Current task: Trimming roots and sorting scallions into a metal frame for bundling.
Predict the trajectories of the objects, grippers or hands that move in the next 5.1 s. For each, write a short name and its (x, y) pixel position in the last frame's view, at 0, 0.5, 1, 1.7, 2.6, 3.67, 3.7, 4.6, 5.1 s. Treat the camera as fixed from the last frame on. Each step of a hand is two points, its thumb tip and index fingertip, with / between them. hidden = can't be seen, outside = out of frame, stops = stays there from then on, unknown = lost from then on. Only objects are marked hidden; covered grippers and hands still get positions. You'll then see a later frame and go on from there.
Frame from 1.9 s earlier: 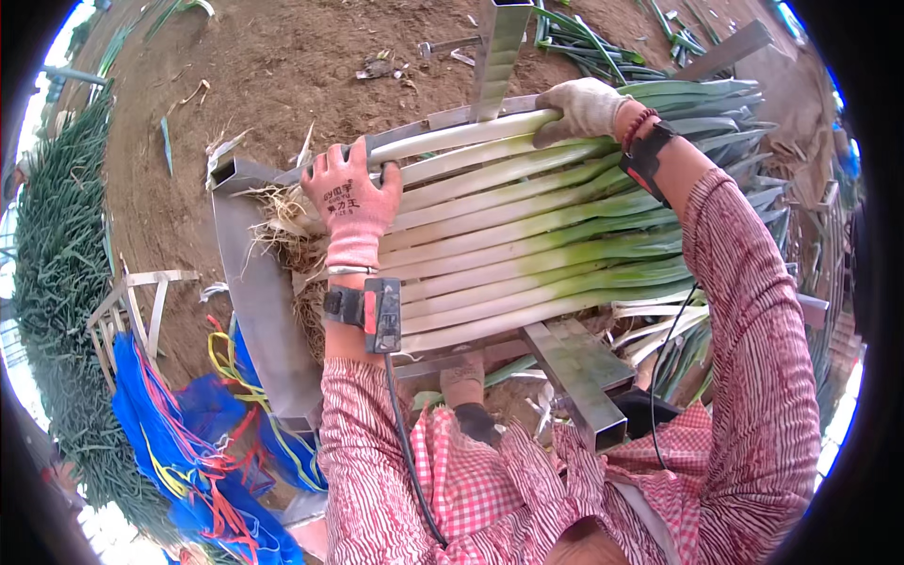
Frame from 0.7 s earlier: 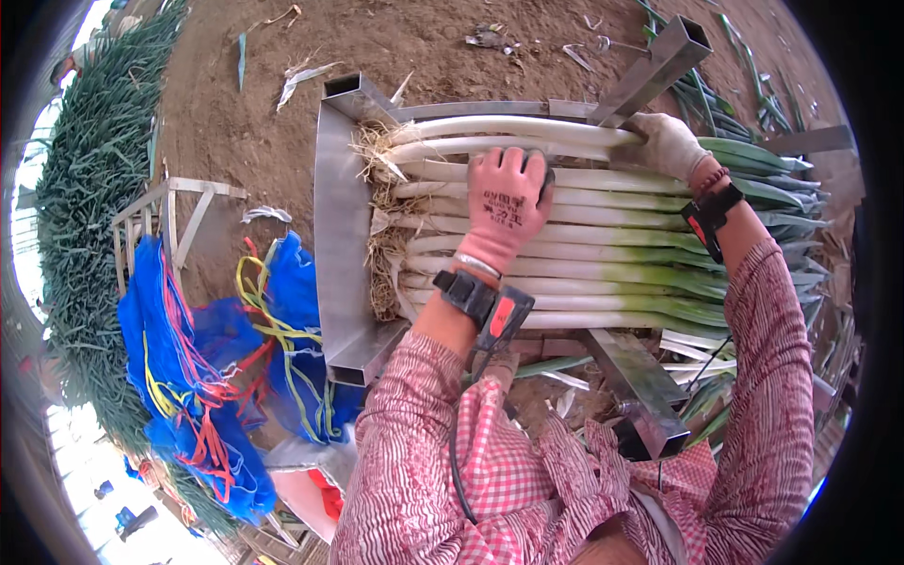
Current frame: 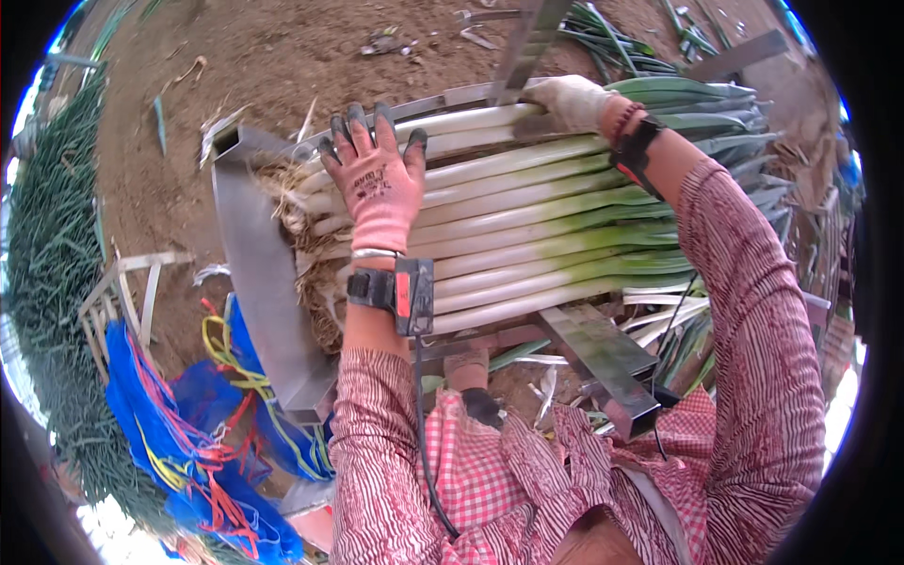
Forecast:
single long scallion: (501, 119) (536, 123) (561, 118) hidden hidden hidden hidden hidden hidden
pair of scallions: hidden hidden hidden (719, 270) (719, 270) (733, 270) (734, 268) (721, 291) (725, 314)
left hand: (408, 140)/(370, 116) (410, 157)/(382, 146) (393, 154)/(366, 140) (446, 141)/(443, 149) (611, 323)/(605, 316) (666, 321)/(663, 316) (669, 323)/(666, 316) (677, 323)/(674, 311) (687, 380)/(677, 346)
right hand: (512, 135)/(511, 107) (556, 130)/(559, 97) (579, 124)/(571, 90) (760, 388)/(755, 384) (682, 337)/(677, 336) (697, 383)/(695, 388) (700, 376)/(698, 380) (705, 319)/(719, 296) (727, 303)/(734, 293)

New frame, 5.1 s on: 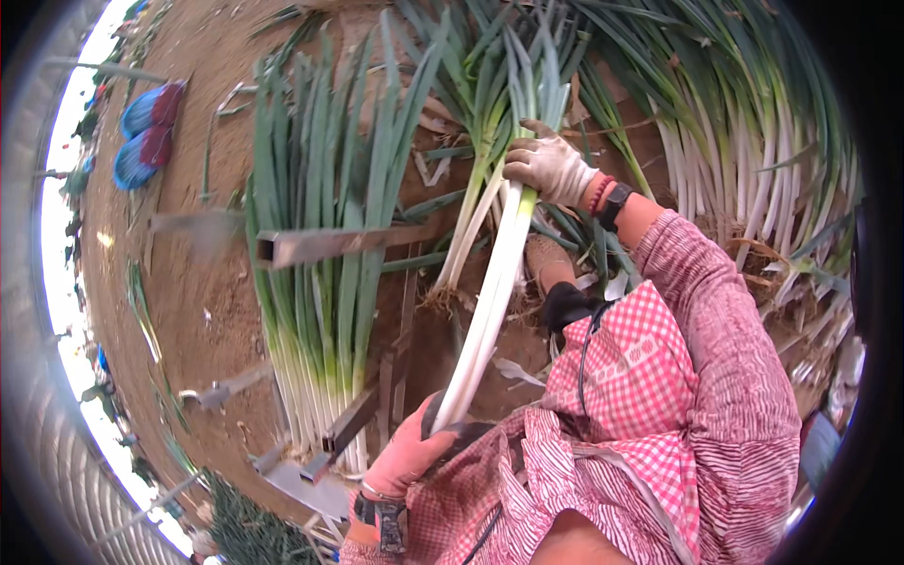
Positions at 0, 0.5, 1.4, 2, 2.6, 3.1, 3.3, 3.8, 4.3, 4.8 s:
pair of scallions: (518, 209) (369, 269) (288, 320) (293, 331) (262, 360) (280, 332) (281, 333) stops
left hand: (447, 429)/(440, 390) (342, 517)/(310, 491) (292, 431)/(284, 418) (302, 410)/(283, 402) (290, 438)/(285, 427) (286, 398)/(277, 391) (287, 397)/(280, 392) (288, 395)/(279, 393) (289, 386)/(284, 384) (285, 384)/(281, 384)
right hand: (520, 178)/(504, 168) (384, 93)/(246, 147) (276, 299)/(265, 297) (288, 325)/(278, 328) (233, 344)/(220, 353) (265, 328)/(256, 322) (272, 340)/(263, 322) (269, 348)/(263, 324) (269, 350)/(266, 327) (266, 350)/(258, 333)

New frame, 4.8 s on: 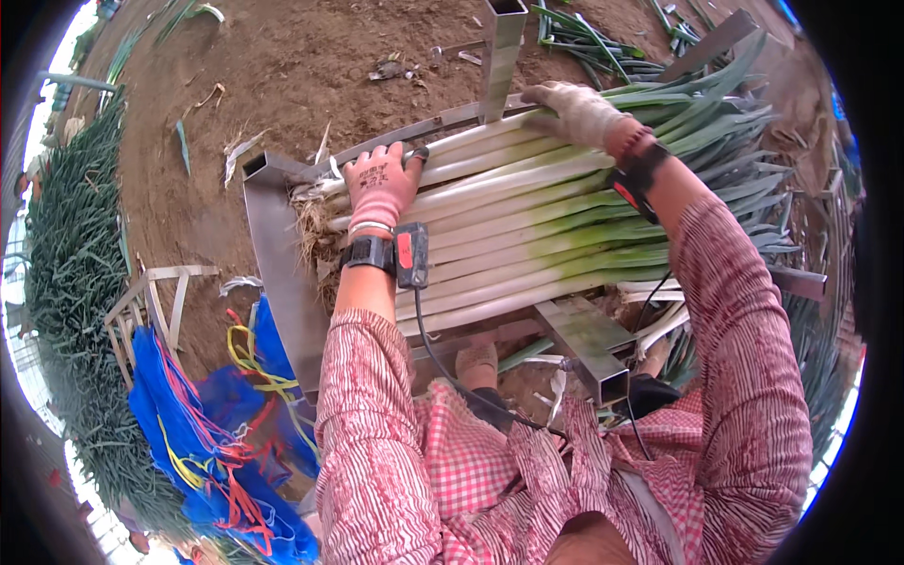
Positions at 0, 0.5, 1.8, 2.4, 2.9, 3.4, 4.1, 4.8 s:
thick bunch of scallions: (680, 304) (680, 304) (680, 304) (670, 279) (669, 282) (681, 289) (701, 299) (684, 297)
left hand: (412, 157)/(390, 148) (391, 177)/(381, 163) (525, 159)/(522, 160) (593, 296)/(588, 269) (620, 311)/(611, 291) (647, 339)/(635, 318) (668, 328)/(661, 339) (619, 317)/(611, 303)
right hand: (523, 127)/(523, 103) (569, 183)/(560, 169) (805, 331)/(791, 339) (677, 326)/(672, 322) (655, 301)/(648, 294) (676, 316)/(668, 306) (708, 314)/(695, 304) (705, 318)/(686, 303)

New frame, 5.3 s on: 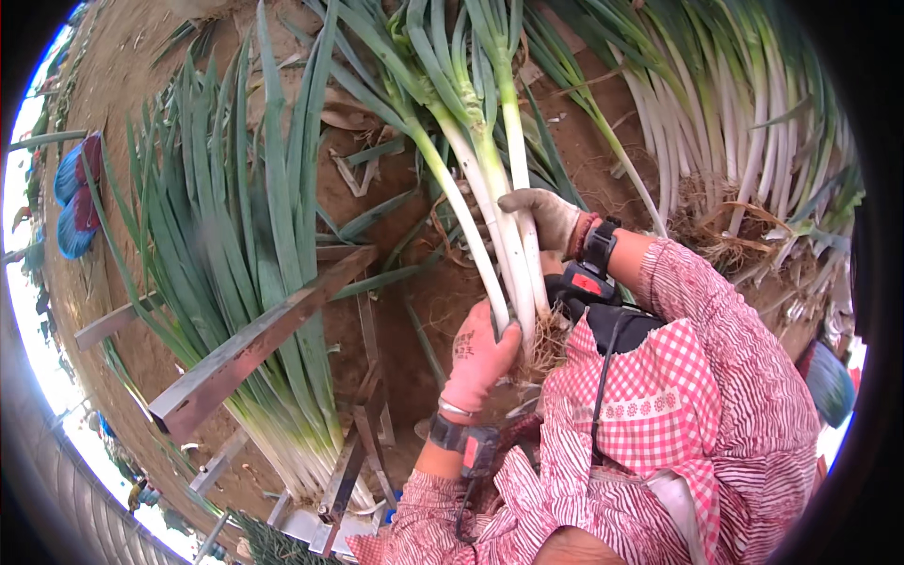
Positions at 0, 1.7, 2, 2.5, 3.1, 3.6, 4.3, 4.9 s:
thick bunch of scallions: (480, 162) (479, 207) (469, 185) (487, 195) (516, 308) (179, 509) (251, 392) (252, 404)
left hand: (504, 319)/(494, 298) (515, 340)/(521, 321) (529, 339)/(521, 316) (534, 403)/(530, 362) outside outside (316, 497)/(298, 473) (300, 485)/(290, 473)
right hand: (498, 202)/(474, 216) (504, 143)/(506, 118) (486, 170)/(461, 183) (497, 190)/(462, 209) unknown

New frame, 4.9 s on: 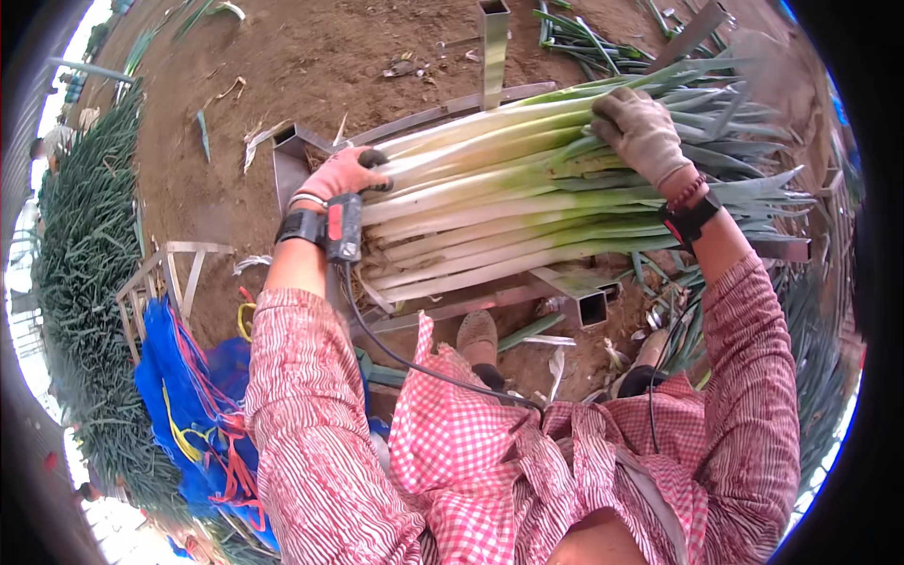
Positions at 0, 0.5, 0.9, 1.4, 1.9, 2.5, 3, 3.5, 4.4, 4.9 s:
thick bunch of scallions: (537, 138) (534, 144) (527, 149) (522, 154) (522, 154) hidden hidden hidden hidden hidden
bunch of scallions with bushy roots: hidden hidden hidden hidden hidden hidden (728, 464) (714, 437) (731, 407) (744, 359)
left hand: (384, 183)/(381, 164) (378, 189)/(367, 166) (467, 194)/(446, 137) (456, 188)/(423, 140) (406, 168)/(390, 143) (592, 103)/(597, 98) (699, 275)/(695, 271) (733, 384)/(730, 382) (669, 364)/(668, 363) (686, 363)/(685, 350)
right hand: (589, 122)/(594, 106) (567, 173)/(569, 111) (558, 160)/(564, 101) (558, 163)/(560, 104) (667, 181)/(665, 161) (815, 379)/(816, 375) (725, 477)/(726, 473) (697, 433)/(699, 438) (716, 408)/(707, 412) (726, 359)/(721, 355)

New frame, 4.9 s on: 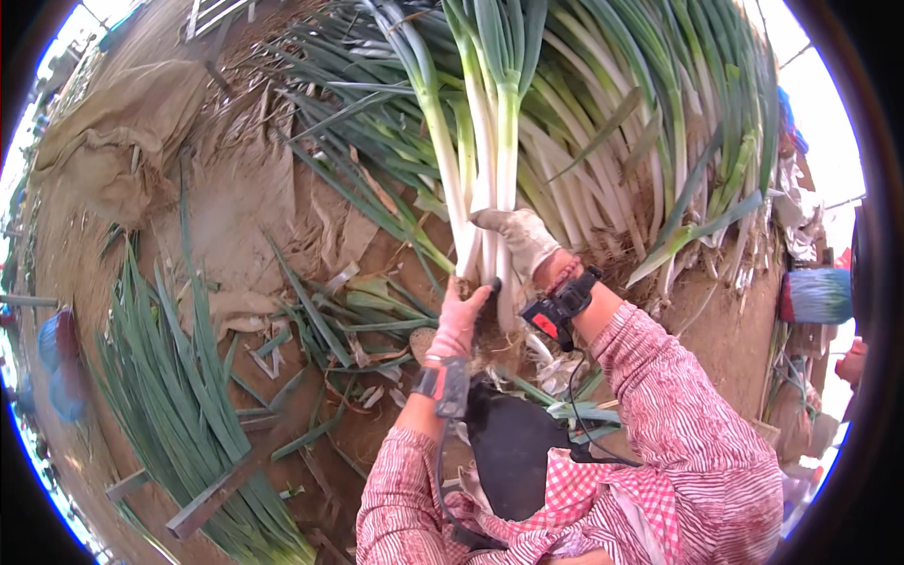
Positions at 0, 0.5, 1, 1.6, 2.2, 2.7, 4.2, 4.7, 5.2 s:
bunch of scallions with bushy roots: (477, 127) (423, 178) (397, 185) (343, 254) (338, 263) (365, 239) (403, 538) (403, 551) outside
left hand: (483, 285)/(462, 268) (392, 330)/(397, 318) (386, 315)/(395, 306) (400, 341)/(408, 334) (384, 359)/(394, 354) (381, 377)/(381, 364) outside outside outside
right hand: (473, 218)/(468, 217) (449, 237)/(443, 248) (410, 254)/(424, 235) (366, 277)/(368, 270) (423, 205)/(430, 209) (390, 303)/(395, 293) (418, 564)/outside outside outside

